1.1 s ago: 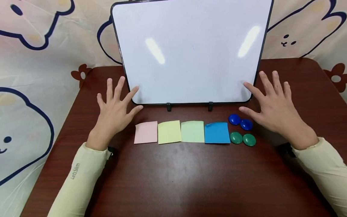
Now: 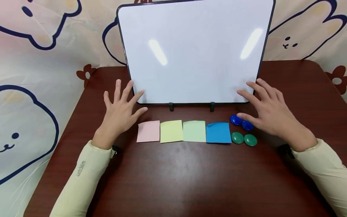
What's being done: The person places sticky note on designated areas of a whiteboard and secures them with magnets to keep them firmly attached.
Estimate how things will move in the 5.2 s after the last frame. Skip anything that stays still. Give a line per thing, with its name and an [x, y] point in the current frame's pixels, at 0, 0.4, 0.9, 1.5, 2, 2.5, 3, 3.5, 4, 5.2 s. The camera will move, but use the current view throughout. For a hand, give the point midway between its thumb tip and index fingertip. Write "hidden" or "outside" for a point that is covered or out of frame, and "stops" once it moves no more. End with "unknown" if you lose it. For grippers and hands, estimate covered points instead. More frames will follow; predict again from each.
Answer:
pink sticky note: [149, 131] [149, 131] [149, 131] [149, 131] [149, 131] [148, 132] [146, 131] [148, 121] [147, 118] [154, 109]
round blue magnet: [247, 125] [247, 125] [247, 125] [247, 125] [248, 125] [248, 122] [243, 117] [246, 116] [244, 112] [235, 111]
left hand: [141, 100] [144, 108] [145, 117] [142, 124] [138, 126] [137, 126] [135, 122] [135, 114] [134, 111] [139, 101]
right hand: [236, 104] [236, 117] [242, 123] [244, 127] [244, 127] [244, 124] [241, 118] [243, 118] [242, 115] [233, 114]

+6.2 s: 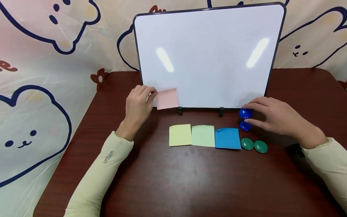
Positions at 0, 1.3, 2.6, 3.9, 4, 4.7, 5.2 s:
round blue magnet: [246, 113] [246, 114] [246, 115] [241, 114] [241, 114] [235, 115] [225, 123]
left hand: [153, 92] [158, 88] [159, 87] [160, 92] [159, 92] [159, 97] [159, 97]
right hand: [243, 116] [244, 116] [244, 117] [239, 118] [238, 118] [232, 118] [222, 126]

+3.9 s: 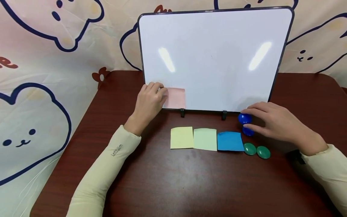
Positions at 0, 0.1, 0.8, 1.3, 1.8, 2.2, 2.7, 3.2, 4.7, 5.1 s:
round blue magnet: [245, 118] [244, 118] [238, 118] [228, 127] [221, 117] [213, 112] [201, 106] [194, 101] [175, 93] [175, 93]
right hand: [243, 121] [242, 122] [236, 122] [225, 130] [217, 120] [209, 115] [196, 108] [190, 103] [171, 94] [170, 93]

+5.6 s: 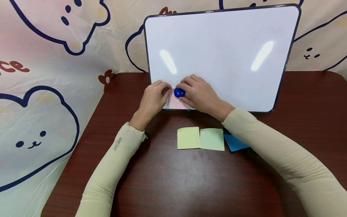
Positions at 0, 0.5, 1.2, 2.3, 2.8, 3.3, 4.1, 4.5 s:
right hand: [175, 93] [175, 92] [176, 92] [187, 87] [193, 96] [195, 97] [229, 108] [238, 116]

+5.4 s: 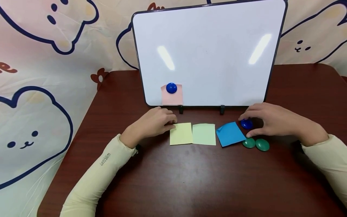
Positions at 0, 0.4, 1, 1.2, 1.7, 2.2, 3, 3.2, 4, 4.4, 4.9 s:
yellow sticky note: [181, 134] [181, 134] [181, 134] [181, 134] [181, 134] [178, 136] [178, 131] [179, 127] [179, 117] stops
left hand: [171, 127] [170, 127] [170, 128] [169, 128] [168, 128] [167, 127] [167, 120] [167, 117] [165, 109] stops
right hand: [241, 129] [238, 134] [241, 127] [241, 127] [244, 127] [245, 127] [243, 123] stops

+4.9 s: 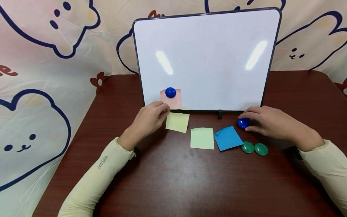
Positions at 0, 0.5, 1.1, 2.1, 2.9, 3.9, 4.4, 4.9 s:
yellow sticky note: [178, 122] [177, 120] [178, 117] [188, 113] [193, 106] [193, 100] stops
left hand: [163, 113] [164, 111] [166, 108] [173, 106] [179, 99] [180, 92] stops

